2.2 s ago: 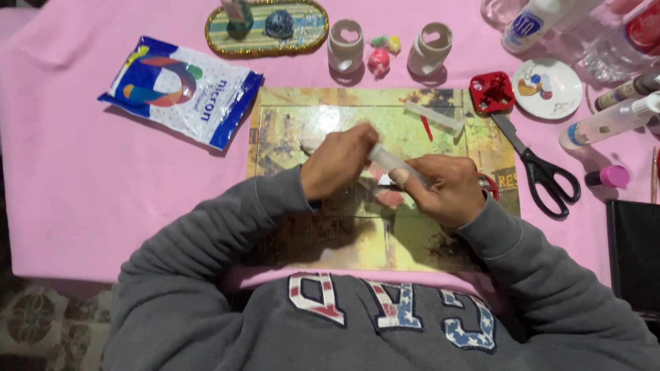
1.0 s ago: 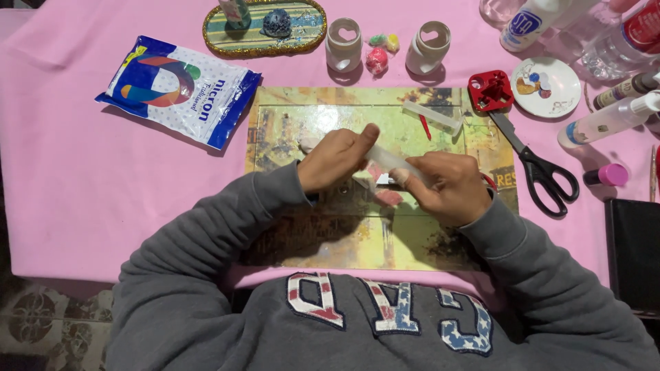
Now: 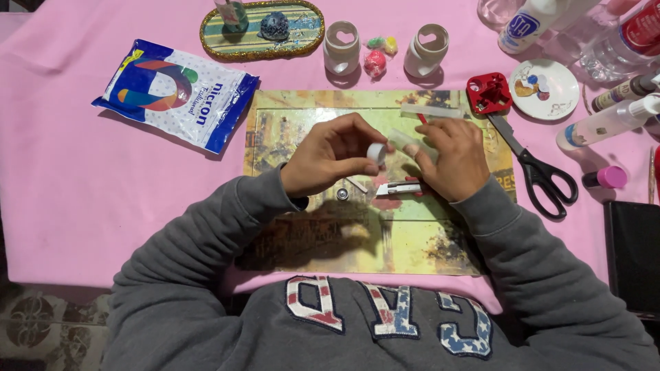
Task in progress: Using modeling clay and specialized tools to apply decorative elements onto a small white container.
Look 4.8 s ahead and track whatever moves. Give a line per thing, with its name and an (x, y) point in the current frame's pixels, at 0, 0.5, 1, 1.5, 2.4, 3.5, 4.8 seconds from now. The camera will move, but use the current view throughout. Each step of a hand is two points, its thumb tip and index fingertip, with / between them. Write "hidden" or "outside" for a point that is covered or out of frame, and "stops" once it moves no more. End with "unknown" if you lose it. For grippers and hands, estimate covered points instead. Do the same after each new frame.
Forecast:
small white plastic cap: (376, 154) (371, 144) (372, 145) (380, 139) (374, 141) (383, 153) (390, 160)
left hand: (378, 166)/(385, 139) (372, 145)/(386, 128) (377, 152)/(382, 130) (377, 141)/(376, 131) (380, 145)/(375, 129) (388, 160)/(386, 149) (389, 171)/(392, 149)
right hand: (410, 149)/(417, 133) (385, 145)/(384, 134) (380, 157)/(377, 143) (388, 141)/(387, 135) (393, 143)/(395, 142) (382, 162)/(385, 153) (397, 161)/(404, 140)

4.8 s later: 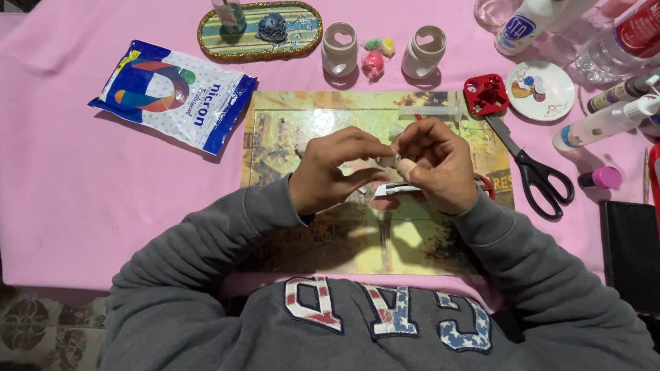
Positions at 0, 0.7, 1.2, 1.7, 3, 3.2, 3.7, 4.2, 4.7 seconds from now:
small white plastic cap: (389, 161) (384, 161) (384, 161) hidden (371, 162) (373, 161) (372, 164) (381, 155) (378, 157)
right hand: (396, 162)/(402, 141) (391, 167)/(399, 151) (388, 174)/(396, 150) (383, 172)/(390, 153) (384, 167)/(390, 154) (387, 166)/(390, 154) (380, 169)/(386, 161) (391, 169)/(398, 154) (387, 166)/(395, 155)

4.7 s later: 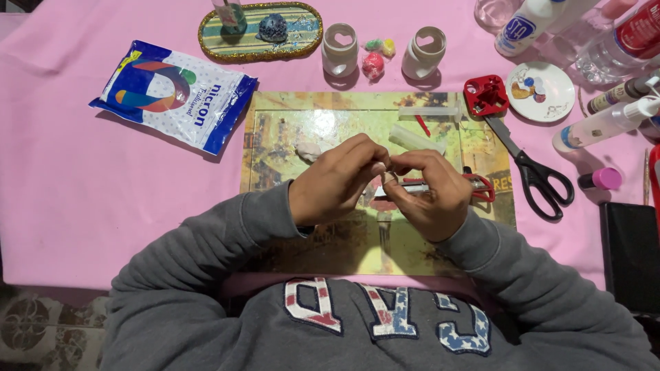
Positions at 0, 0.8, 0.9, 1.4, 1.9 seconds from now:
small white plastic cap: (378, 159) (373, 163) (371, 159) (369, 172) hidden
small metal extruder disc: (390, 173) (387, 170) (386, 172) (385, 179) (383, 158)
left hand: (383, 166)/(388, 162) (381, 165)/(384, 164) (383, 165)/(383, 165) (381, 178)/(384, 186) (320, 127)/(328, 132)
right hand: (387, 168)/(396, 157) (381, 166)/(388, 163) (381, 165)/(384, 162) (380, 185)/(387, 169) (385, 164)/(388, 156)

